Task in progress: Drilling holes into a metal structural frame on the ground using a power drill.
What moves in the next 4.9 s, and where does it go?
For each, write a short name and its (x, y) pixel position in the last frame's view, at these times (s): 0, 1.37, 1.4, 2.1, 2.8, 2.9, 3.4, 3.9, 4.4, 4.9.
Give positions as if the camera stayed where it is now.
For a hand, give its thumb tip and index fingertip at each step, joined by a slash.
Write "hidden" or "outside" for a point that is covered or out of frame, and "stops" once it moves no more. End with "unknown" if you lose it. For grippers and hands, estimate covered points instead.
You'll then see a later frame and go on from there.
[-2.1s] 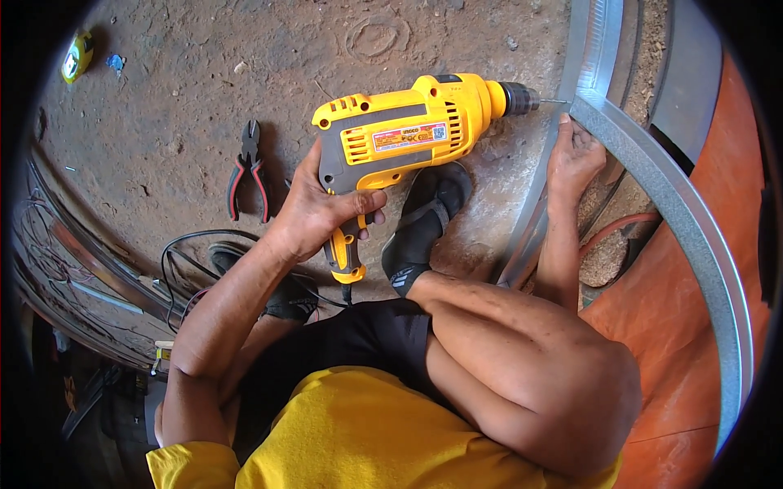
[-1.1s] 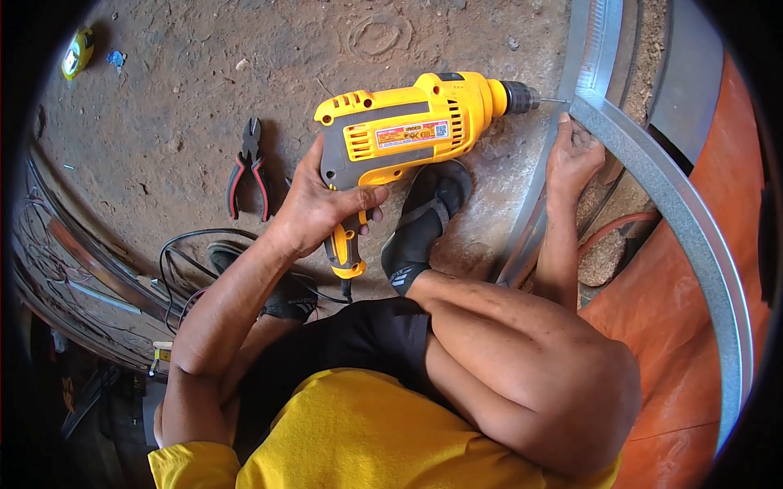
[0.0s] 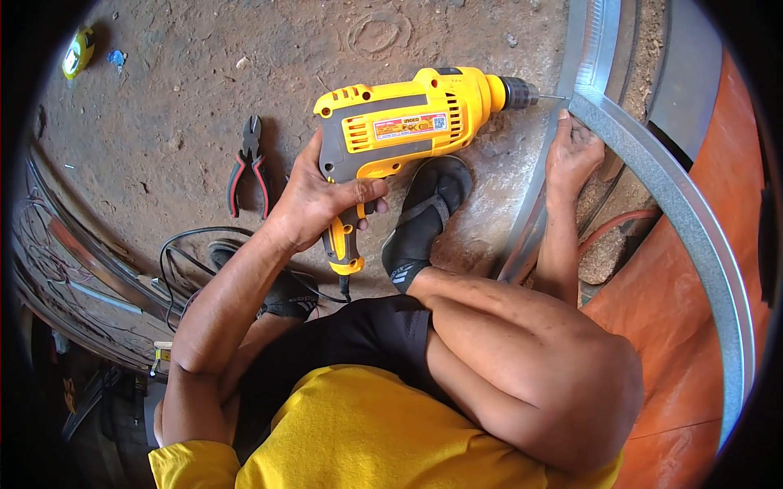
yellow corded power drill: (400, 126) (393, 126) (384, 126) (390, 127) (399, 122) (397, 124) (396, 124) (395, 123) (408, 120) (391, 123)

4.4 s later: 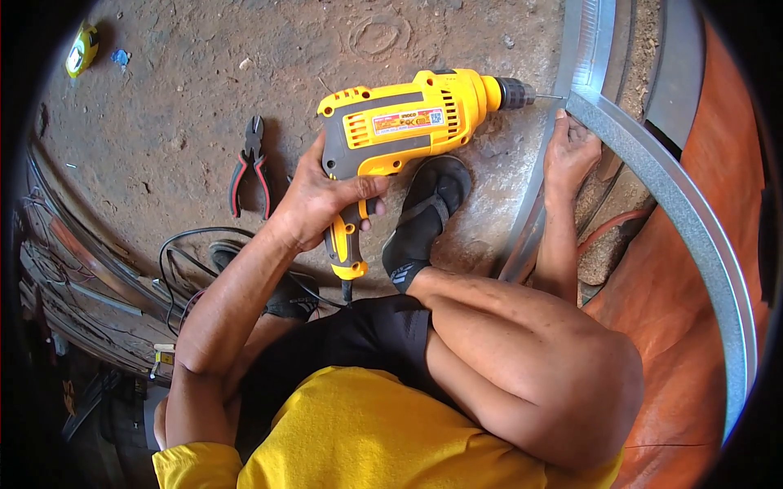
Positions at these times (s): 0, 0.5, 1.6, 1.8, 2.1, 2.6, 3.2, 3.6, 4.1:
yellow corded power drill: (399, 122) (381, 125) (377, 130) (368, 136) (319, 136) (128, 104) (115, 67) (116, 63) (130, 45)
left hand: (381, 183)/(362, 143) (374, 184)/(354, 145) (374, 186)/(358, 149) (371, 192)/(356, 154) (320, 195)/(313, 156) (144, 156)/(159, 129) (119, 119)/(134, 104) (115, 115)/(124, 103) (113, 108)/(89, 106)
right hand: (556, 109)/(559, 106) (547, 107)/(551, 104) (541, 109)/(549, 105) (542, 108)/(545, 109) (538, 106)/(540, 111) (523, 104)/(530, 103) (528, 184)/(550, 172) (535, 155)/(537, 149) (538, 106)/(535, 101)

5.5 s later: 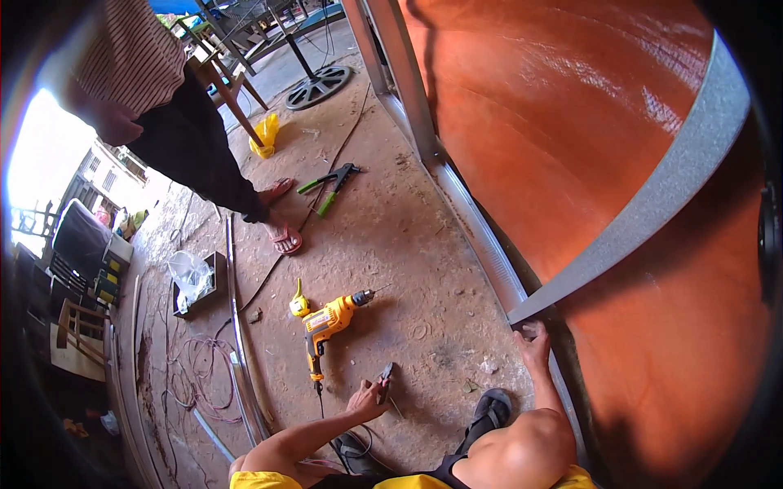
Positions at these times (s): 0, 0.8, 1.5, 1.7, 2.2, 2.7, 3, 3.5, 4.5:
red and black handled pliers: (383, 381) (408, 291) (405, 301) (401, 304) (405, 304) (405, 306) (406, 313) (412, 326) (441, 372)
left hand: (389, 405)/(379, 391) (410, 285)/(416, 290) (401, 292)/(409, 296) (400, 295)/(407, 298) (404, 295)/(410, 299) (404, 296)/(414, 300) (417, 311)/(413, 310) (422, 325)/(422, 323) (447, 384)/(449, 383)
right hand: (515, 334)/(527, 323) (391, 311)/(392, 292) (408, 302)/(405, 283) (409, 302)/(406, 283) (417, 299)/(415, 282) (418, 298)/(416, 278) (419, 301)/(417, 276) (429, 306)/(425, 277) (508, 367)/(511, 356)

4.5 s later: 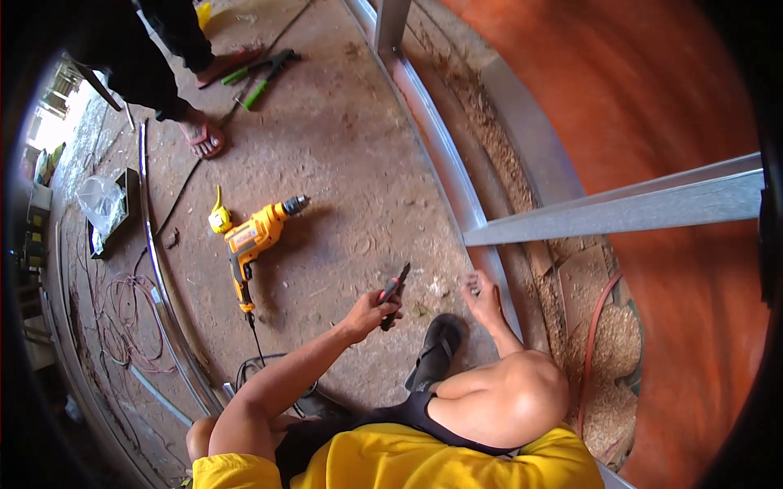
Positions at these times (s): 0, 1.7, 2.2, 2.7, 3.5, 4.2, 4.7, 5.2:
yellow corded power drill: (253, 236) (253, 236) (253, 236) (253, 236) (253, 236) (250, 235) (318, 264) (372, 285)
red and black handled pliers: (393, 293) (491, 270) (487, 269) (481, 270) (493, 265) (493, 262) (498, 268) (497, 273)
left hand: (397, 306)/(398, 304) (502, 284)/(502, 274) (501, 282)/(501, 272) (501, 274)/(503, 268) (314, 260)/(302, 239) (242, 253)/(253, 256) (320, 295)/(316, 283) (372, 316)/(368, 299)
right hand: (460, 289)/(463, 277) (488, 282)/(499, 272) (479, 285)/(496, 268) (501, 323)/(521, 295) (490, 280)/(501, 258) (490, 277)/(502, 261) (495, 281)/(506, 265) (493, 285)/(506, 268)

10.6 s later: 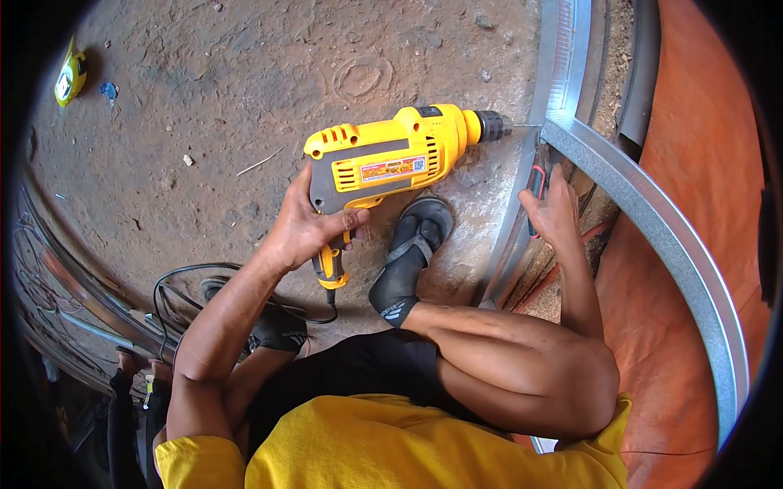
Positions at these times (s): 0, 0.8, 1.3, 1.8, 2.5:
yellow corded power drill: (380, 163) (312, 157) (160, 142) (185, 125) (202, 126)
red and black handled pliers: (538, 181) (533, 175) (538, 213) (463, 142) outside
left hand: (369, 214)/(349, 171) (293, 235)/(285, 175) (160, 193)/(157, 156) (168, 178)/(152, 152) (50, 218)/(40, 202)
right hand: (528, 190)/(549, 177) (522, 184)/(546, 174) (529, 189)/(537, 192) (442, 132)/(473, 106) (140, 82)/(129, 12)

